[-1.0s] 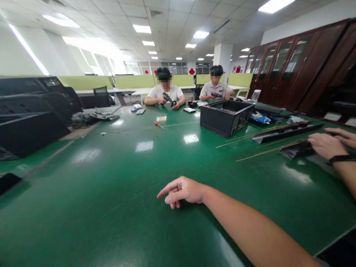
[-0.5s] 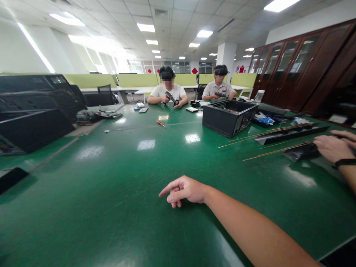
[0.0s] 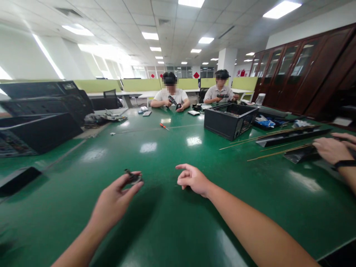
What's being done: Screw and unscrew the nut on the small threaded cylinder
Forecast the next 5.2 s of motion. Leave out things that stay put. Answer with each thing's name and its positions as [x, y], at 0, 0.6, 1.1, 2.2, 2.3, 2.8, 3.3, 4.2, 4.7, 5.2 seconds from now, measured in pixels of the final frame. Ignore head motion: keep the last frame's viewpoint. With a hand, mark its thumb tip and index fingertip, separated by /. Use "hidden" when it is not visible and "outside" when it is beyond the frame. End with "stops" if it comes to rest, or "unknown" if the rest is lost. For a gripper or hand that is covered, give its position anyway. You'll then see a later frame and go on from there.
small threaded metal cylinder with nut: [133, 177] [173, 181] [174, 183] [174, 184] [174, 183] [174, 183] [174, 183] [173, 182] stops
left hand: [142, 183]/[140, 176] [173, 184]/[173, 177] [175, 186]/[175, 179] [175, 187]/[176, 180] [175, 187]/[176, 179] [175, 187]/[176, 179] [173, 186]/[175, 179] [173, 184]/[174, 177] stops
right hand: [178, 183]/[176, 169] [182, 185]/[179, 175] [180, 186]/[178, 181] [178, 186]/[177, 186] [178, 185]/[178, 186] [178, 185]/[178, 186] [178, 184]/[178, 185] stops

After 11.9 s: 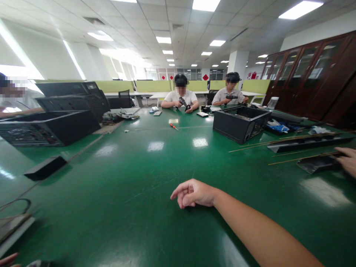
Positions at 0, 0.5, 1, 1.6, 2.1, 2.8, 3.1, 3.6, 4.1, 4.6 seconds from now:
small threaded metal cylinder with nut: hidden hidden [131, 194] [183, 179] stops
right hand: [180, 206]/[171, 200] [179, 206]/[171, 201] [184, 190]/[183, 184] [193, 182]/[192, 171] [189, 184]/[185, 177] [187, 185]/[185, 182] [186, 185]/[185, 184] [187, 184]/[186, 184] stops

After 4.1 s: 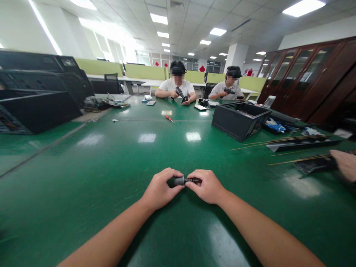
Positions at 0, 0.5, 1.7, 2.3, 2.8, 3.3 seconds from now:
right hand: [187, 184]/[187, 183] [188, 183]/[187, 182] [190, 181]/[190, 180] [192, 179]/[191, 178] [193, 178]/[193, 178] [195, 178]/[194, 178]

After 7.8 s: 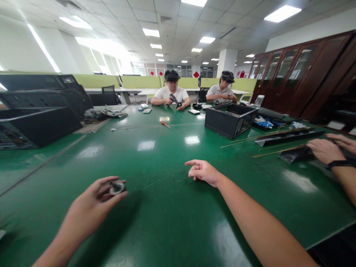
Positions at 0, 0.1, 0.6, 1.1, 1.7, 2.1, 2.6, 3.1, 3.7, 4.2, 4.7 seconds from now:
small threaded metal cylinder with nut: [116, 188] [147, 180] [174, 183] [175, 185] [175, 185] [174, 185] stops
left hand: [138, 188]/[131, 179] [155, 185]/[150, 177] [174, 187]/[174, 177] [175, 189]/[175, 182] [175, 189]/[176, 182] [174, 188]/[175, 181] [174, 187]/[174, 181] [173, 187]/[173, 181] stops
right hand: [189, 175]/[186, 166] [192, 176]/[188, 164] [186, 187]/[181, 174] [180, 188]/[177, 185] [179, 188]/[177, 187] [180, 188]/[178, 186] [179, 188]/[178, 186] [180, 187]/[179, 185] stops

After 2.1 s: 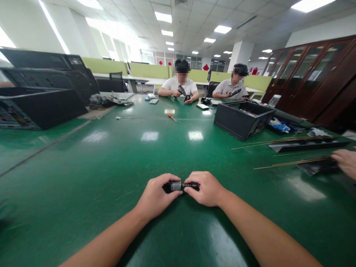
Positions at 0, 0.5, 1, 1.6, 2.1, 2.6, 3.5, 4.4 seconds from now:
left hand: [180, 190]/[181, 182] [180, 189]/[180, 182] [179, 189]/[179, 181] [179, 187]/[179, 180] [179, 187]/[179, 180] [178, 187]/[178, 179] [177, 186]/[176, 178] [176, 185]/[175, 177]
right hand: [186, 190]/[184, 188] [185, 190]/[184, 187] [186, 189]/[185, 187] [186, 188]/[185, 186] [186, 188]/[185, 186] [187, 187]/[186, 184] [189, 185]/[187, 183] [191, 183]/[190, 181]

